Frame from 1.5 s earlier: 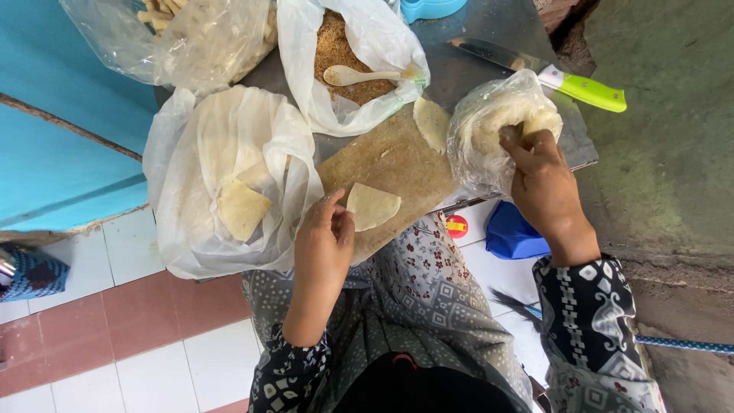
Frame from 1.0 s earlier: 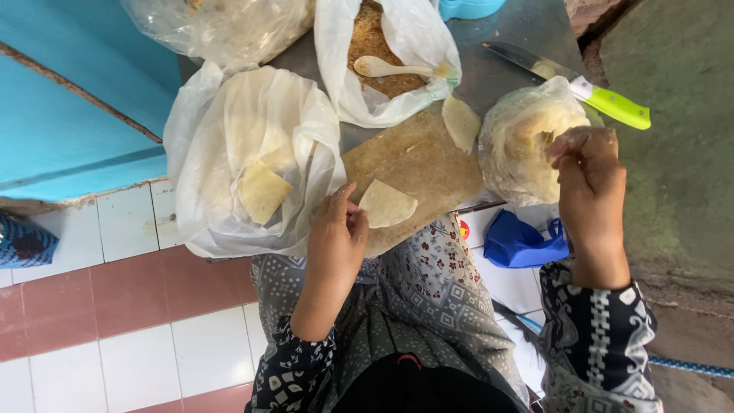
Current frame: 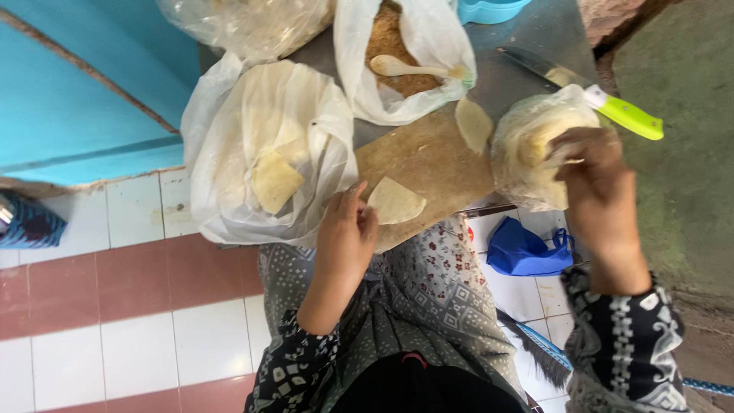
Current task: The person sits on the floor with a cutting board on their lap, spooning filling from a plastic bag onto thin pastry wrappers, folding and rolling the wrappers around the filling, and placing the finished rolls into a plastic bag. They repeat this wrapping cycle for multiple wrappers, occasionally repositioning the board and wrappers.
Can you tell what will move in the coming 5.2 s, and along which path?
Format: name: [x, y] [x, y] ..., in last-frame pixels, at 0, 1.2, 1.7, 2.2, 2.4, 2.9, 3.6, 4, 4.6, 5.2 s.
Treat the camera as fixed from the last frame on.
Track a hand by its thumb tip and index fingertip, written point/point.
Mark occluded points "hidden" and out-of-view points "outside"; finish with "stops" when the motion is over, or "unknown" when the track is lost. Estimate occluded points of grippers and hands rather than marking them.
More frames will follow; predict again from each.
small white plastic spoon: [406, 69] [406, 69] [406, 69] [406, 69] [402, 66] [400, 57] [421, 195] [400, 215] [372, 73] [372, 73]
left hand: [372, 211]/[363, 183] [366, 213]/[354, 181] [372, 213]/[360, 182] [365, 210]/[355, 185] [361, 206]/[352, 199] [362, 205]/[358, 189] [368, 215]/[358, 188] [367, 216]/[353, 188] [382, 216]/[367, 183] [377, 212]/[362, 173]
right hand: [565, 172]/[549, 157] [437, 192]/[404, 169] [542, 228]/[535, 184] [450, 85]/[445, 48] [426, 64]/[420, 15] [416, 51]/outside [459, 197]/[476, 154] [428, 260]/[404, 235] [415, 109]/[417, 50] [391, 201]/[395, 143]

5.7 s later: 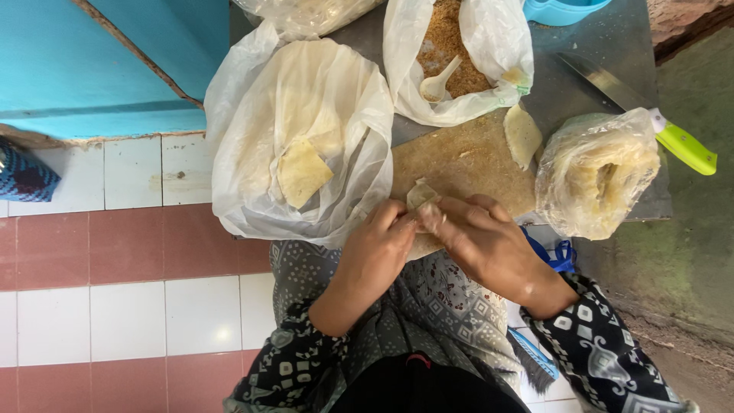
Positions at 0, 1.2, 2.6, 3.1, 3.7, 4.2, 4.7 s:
thin triangular pastry wrapper: [421, 202] [422, 200] [420, 188] [424, 183] [419, 195] [406, 163] hidden
left hand: [414, 232]/[416, 219] [416, 222]/[412, 209] [410, 186]/[396, 187] [405, 210]/[415, 185] [408, 215]/[417, 187] [266, 188]/[240, 159] [256, 186]/[253, 169]
right hand: [442, 240]/[429, 208] [428, 225]/[442, 184] [427, 202]/[436, 167] [431, 201]/[441, 164] [430, 223]/[437, 180] [414, 157]/[429, 100] outside

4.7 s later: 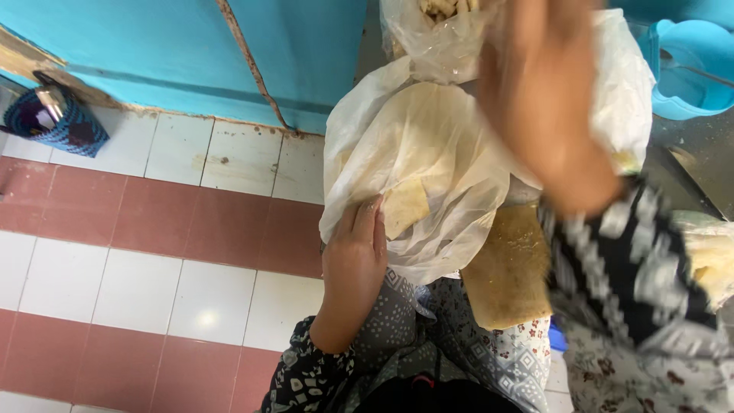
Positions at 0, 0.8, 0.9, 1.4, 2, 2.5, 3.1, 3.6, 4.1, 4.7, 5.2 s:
thin triangular pastry wrapper: hidden [440, 219] [447, 227] [486, 226] [550, 281] [560, 271] [536, 264] stops
small stack of yellowish pastry wrappers: [404, 206] [431, 218] [438, 224] [415, 219] [396, 205] stops
left hand: [379, 216]/[379, 199] [425, 240]/[439, 237] [427, 254]/[444, 249] [404, 220]/[404, 214] [543, 281]/[554, 274] [560, 283]/[555, 261] [529, 268]/[512, 259] [521, 272]/[516, 264] [513, 270]/[510, 257] [507, 268]/[508, 255] [518, 270]/[512, 259]
right hand: [487, 49]/[491, 33] [456, 263]/[498, 199] [459, 260]/[510, 205] [536, 226]/[543, 202] [615, 317]/[682, 275] [610, 281]/[646, 251] [731, 343]/[707, 299] outside [575, 290]/[557, 251] [587, 283]/[583, 241] [620, 319]/[612, 309]

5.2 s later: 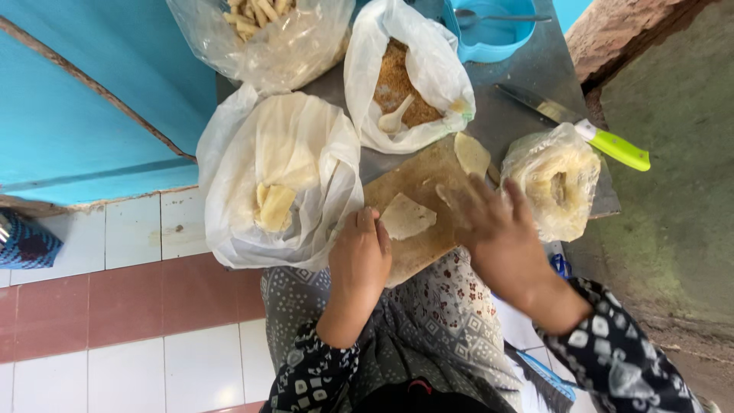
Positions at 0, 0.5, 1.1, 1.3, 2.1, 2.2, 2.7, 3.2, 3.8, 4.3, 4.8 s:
small white plastic spoon: [397, 115] [396, 113] [431, 95] [438, 97] [425, 204] [421, 207] [424, 206] [424, 205] [423, 207] [426, 205] [442, 144]
left hand: [381, 224]/[374, 217] [386, 216]/[377, 216] [382, 223]/[376, 206] [387, 224]/[381, 205] [380, 228]/[368, 203] [380, 227]/[369, 202] [382, 228]/[370, 201] [383, 228]/[371, 200] [387, 228]/[374, 200] [386, 227]/[374, 199] [396, 226]/[388, 195]
right hand: [472, 235]/[464, 229] [400, 105]/[400, 101] [442, 78]/[442, 81] [455, 80]/[453, 85] [434, 204]/[434, 202] [434, 207]/[435, 205] [436, 209]/[436, 202] [435, 213]/[428, 199] [436, 209]/[428, 196] [434, 212]/[426, 198] [448, 137]/[450, 141]

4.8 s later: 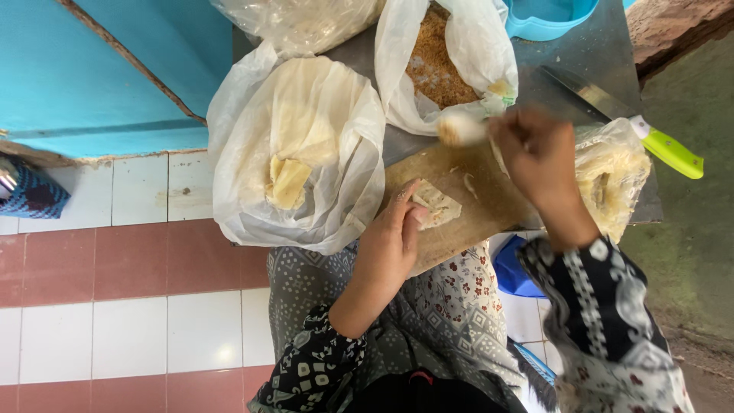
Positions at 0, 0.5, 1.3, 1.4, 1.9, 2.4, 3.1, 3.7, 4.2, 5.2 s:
small white plastic spoon: [475, 128] [448, 78] stops
thin triangular pastry wrapper: [434, 206] [428, 203] [422, 201] [421, 200] [423, 202] [428, 198] [428, 193] [429, 194] [431, 193] [432, 184]
left hand: [420, 216]/[415, 182] [415, 218]/[412, 205] [417, 216]/[410, 207] [415, 216]/[410, 197] [416, 220]/[416, 206] [423, 223]/[422, 210] [422, 210]/[416, 200] [420, 197]/[414, 194] [418, 201]/[408, 196] [404, 190]/[420, 148]
right hand: [489, 122]/[490, 127] [451, 199]/[461, 192] [440, 197]/[439, 171] [431, 203]/[435, 176] [440, 228]/[427, 203] [439, 213]/[448, 206] [431, 211]/[432, 194] [430, 201]/[435, 193] [427, 209]/[434, 182] [431, 202]/[431, 173]

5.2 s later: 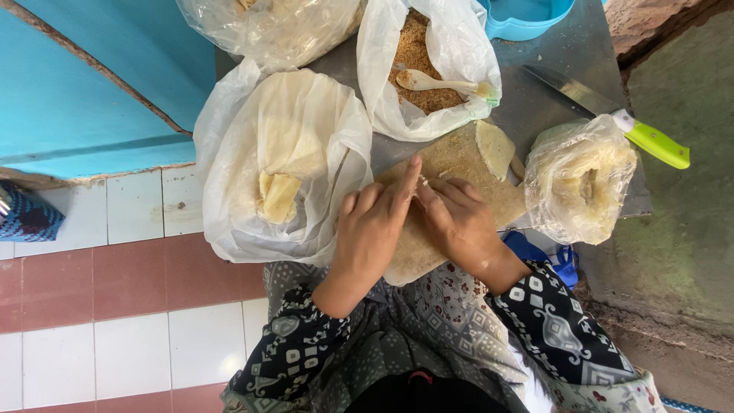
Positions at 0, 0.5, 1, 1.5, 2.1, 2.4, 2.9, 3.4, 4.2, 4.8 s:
thin triangular pastry wrapper: [420, 192] [408, 193] [376, 178] hidden hidden hidden hidden hidden hidden hidden
thin triangular pastry wrapper: hidden hidden hidden hidden [315, 195] [459, 185] [413, 237] [430, 236] [421, 235] [421, 235]
small stack of yellowish pastry wrappers: [279, 196] [279, 196] [279, 196] [272, 190] [298, 201] [288, 188] stops
left hand: [393, 199]/[404, 158] [266, 209]/[186, 197] [214, 227]/[152, 216] [256, 201]/[245, 198] [273, 205]/[259, 196] [294, 196]/[284, 176] [400, 238]/[410, 233] [402, 235]/[401, 222] [394, 232]/[391, 223] [393, 232]/[387, 231]
right hand: [420, 209]/[418, 181] [417, 201]/[418, 149] [387, 178]/[364, 146] unknown

